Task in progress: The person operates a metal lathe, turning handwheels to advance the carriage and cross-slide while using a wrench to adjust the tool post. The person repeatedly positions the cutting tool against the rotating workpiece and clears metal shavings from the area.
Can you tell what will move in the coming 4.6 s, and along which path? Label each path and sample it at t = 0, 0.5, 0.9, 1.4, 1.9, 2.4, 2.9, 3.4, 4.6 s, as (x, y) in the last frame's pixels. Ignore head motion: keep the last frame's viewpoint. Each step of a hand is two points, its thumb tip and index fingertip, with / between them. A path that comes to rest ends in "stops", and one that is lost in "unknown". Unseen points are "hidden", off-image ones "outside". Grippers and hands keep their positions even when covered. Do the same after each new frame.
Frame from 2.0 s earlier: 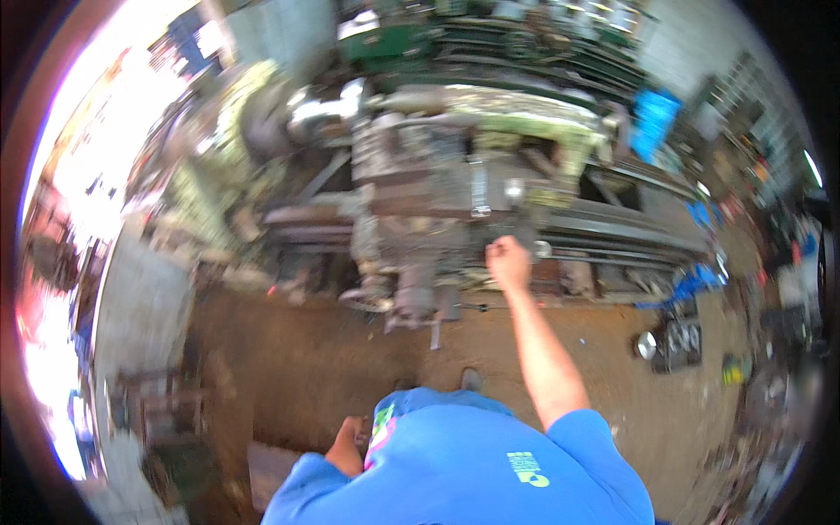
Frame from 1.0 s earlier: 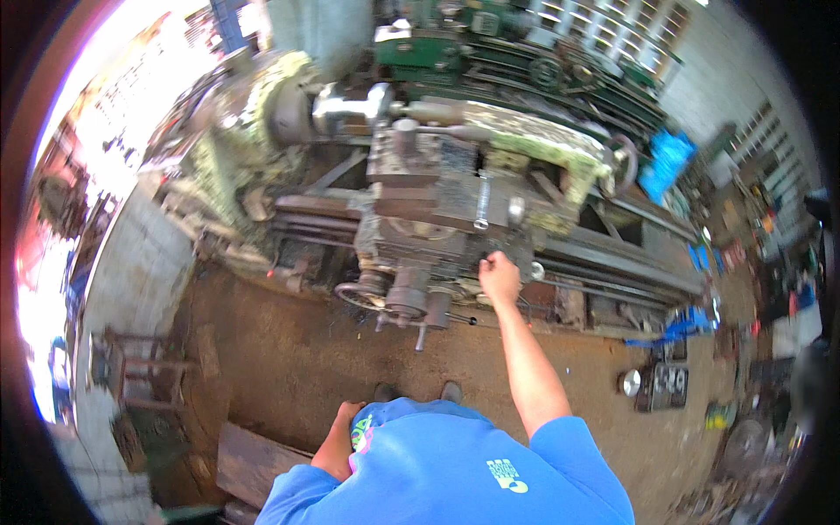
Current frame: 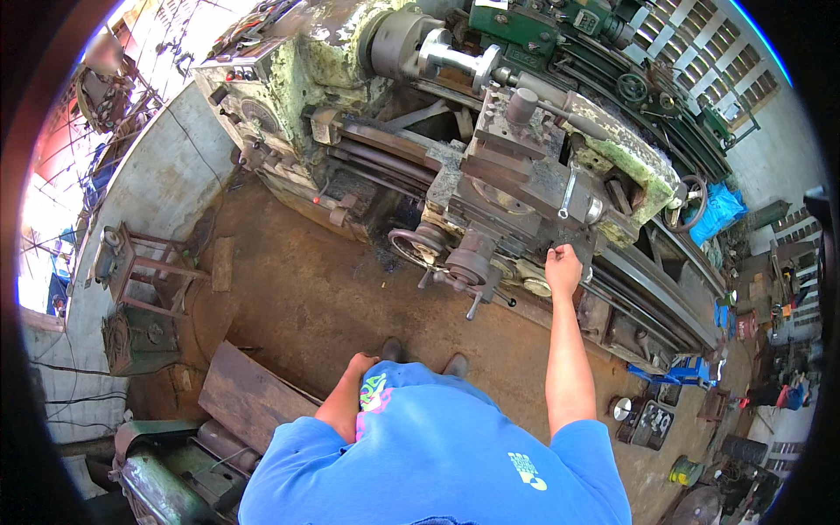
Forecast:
left hand: (380, 359)/(370, 359) (380, 356)/(371, 357) (380, 356)/(372, 359) (382, 358)/(373, 358) (382, 359)/(372, 359) (383, 363)/(371, 369) (387, 374)/(368, 373) (396, 381)/(383, 385) (366, 378)/(357, 379)

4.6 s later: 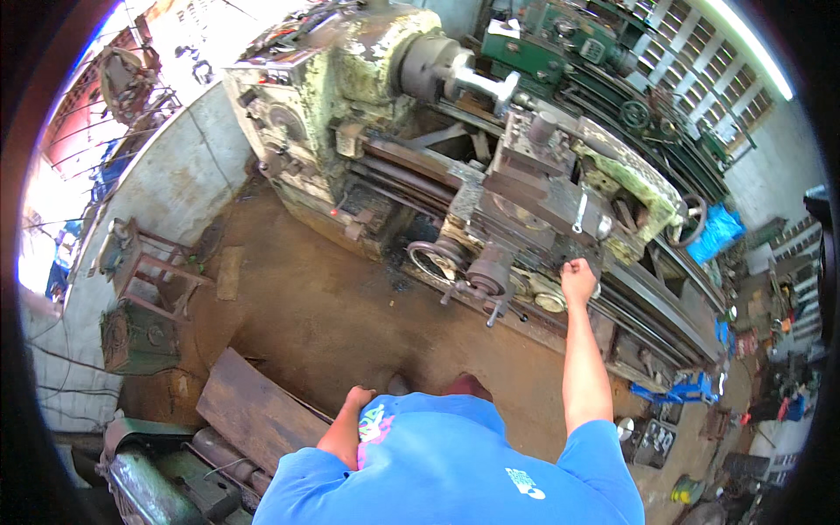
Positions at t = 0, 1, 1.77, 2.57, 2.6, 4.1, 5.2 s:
left hand: (376, 391)/(366, 393) (362, 391)/(359, 395) (365, 393)/(362, 396) (368, 391)/(365, 395) (368, 391)/(365, 395) (367, 391)/(365, 395) (457, 263)/(418, 239)

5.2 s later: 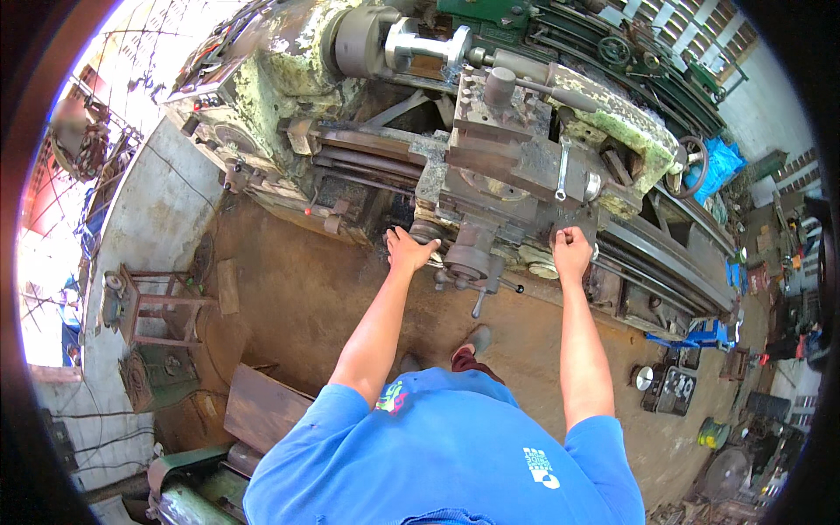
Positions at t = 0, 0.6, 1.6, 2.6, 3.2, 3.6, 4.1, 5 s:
left hand: (437, 245)/(392, 227) (444, 247)/(387, 229) (409, 236)/(379, 245) (406, 235)/(391, 242) (404, 234)/(387, 241) (399, 235)/(398, 238) (394, 235)/(393, 238) (407, 239)/(378, 245)

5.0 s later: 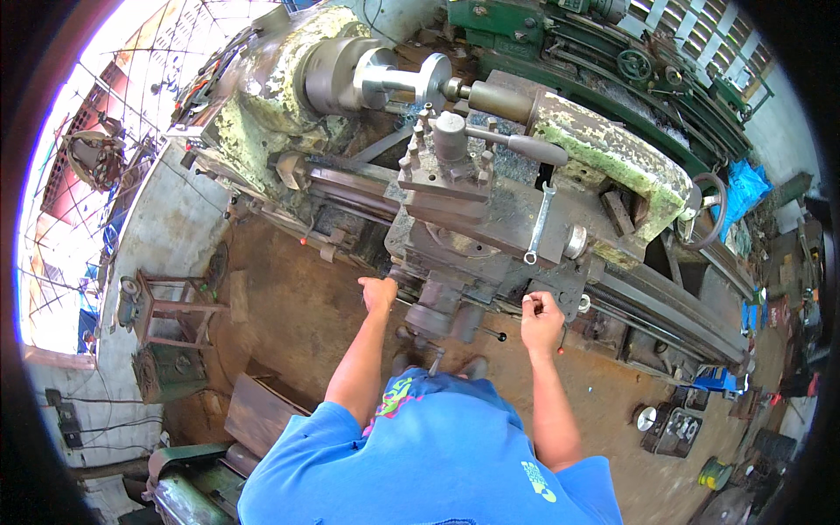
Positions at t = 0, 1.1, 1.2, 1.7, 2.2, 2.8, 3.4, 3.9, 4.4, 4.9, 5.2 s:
right hand: (528, 298)/(531, 299) (545, 298)/(550, 298) (544, 298)/(548, 300) (540, 300)/(545, 301) (499, 335)/(496, 334) (514, 335)/(506, 337) (516, 336)/(507, 338) (527, 344)/(518, 342) (580, 326)/(580, 325) (556, 306)/(557, 305) (556, 306)/(558, 304)

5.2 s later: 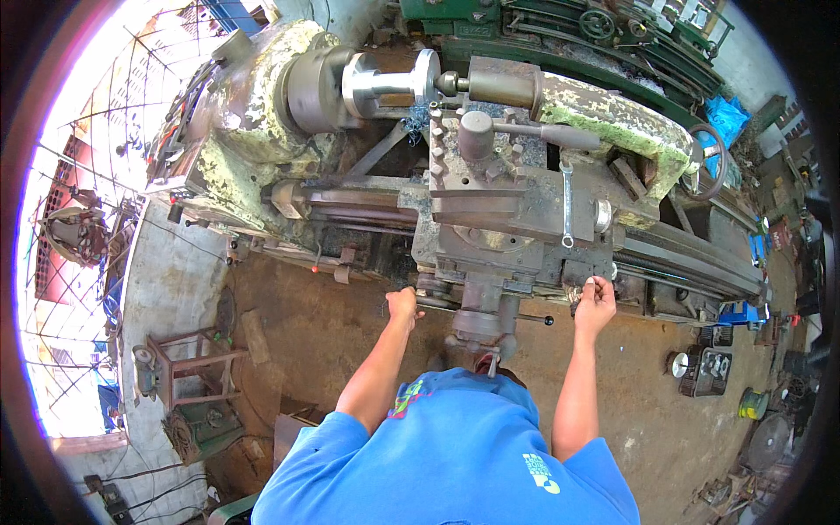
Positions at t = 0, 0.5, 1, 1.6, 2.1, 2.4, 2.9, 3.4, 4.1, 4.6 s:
silver combination wrench: (567, 203) (567, 203) (567, 203) (567, 203) (567, 203) (567, 203) (611, 199) (462, 83) (468, 86) (462, 76)
large spoked carriage handwheel: (423, 301) (422, 300) (422, 300) (424, 302) (436, 315) (429, 309) (436, 304) stops
left hand: (411, 290)/(401, 294) (412, 289)/(402, 294) (413, 288)/(403, 293) (453, 321)/(463, 325) (448, 318)/(443, 315) (410, 322)/(404, 326) (486, 343)/(484, 338) (453, 335)/(441, 346) (404, 343)/(401, 349) (416, 339)/(409, 337)
right hand: (591, 280)/(591, 278) (592, 279)/(592, 279) (590, 279)/(591, 279) (590, 281)/(590, 280) (588, 284)/(590, 283) (584, 252)/(599, 251) (640, 237)/(640, 228) (524, 75)/(514, 68) (503, 74)/(496, 71) (497, 69)/(495, 70)

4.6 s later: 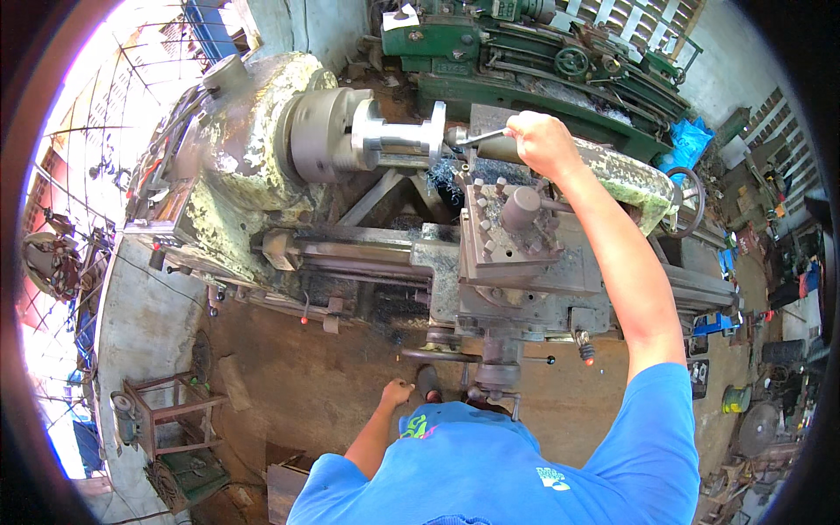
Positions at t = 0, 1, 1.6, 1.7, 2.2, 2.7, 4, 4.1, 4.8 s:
silver combination wrench: (483, 136) (482, 136) (490, 154) (490, 134) (502, 168) (492, 127) (499, 158) (499, 160) (488, 138)
left hand: (412, 386)/(404, 384) (427, 343)/(414, 351) (426, 346)/(407, 352) (426, 345)/(407, 351) (424, 344)/(413, 351) (425, 345)/(416, 350) (428, 345)/(406, 353) stops
right hand: (517, 132)/(514, 132) (504, 129)/(506, 130) (503, 138)/(506, 136) (510, 124)/(513, 124) (513, 153)/(518, 158) (521, 119)/(520, 116) (516, 146)/(513, 144) (515, 149)/(512, 147) (516, 128)/(516, 132)

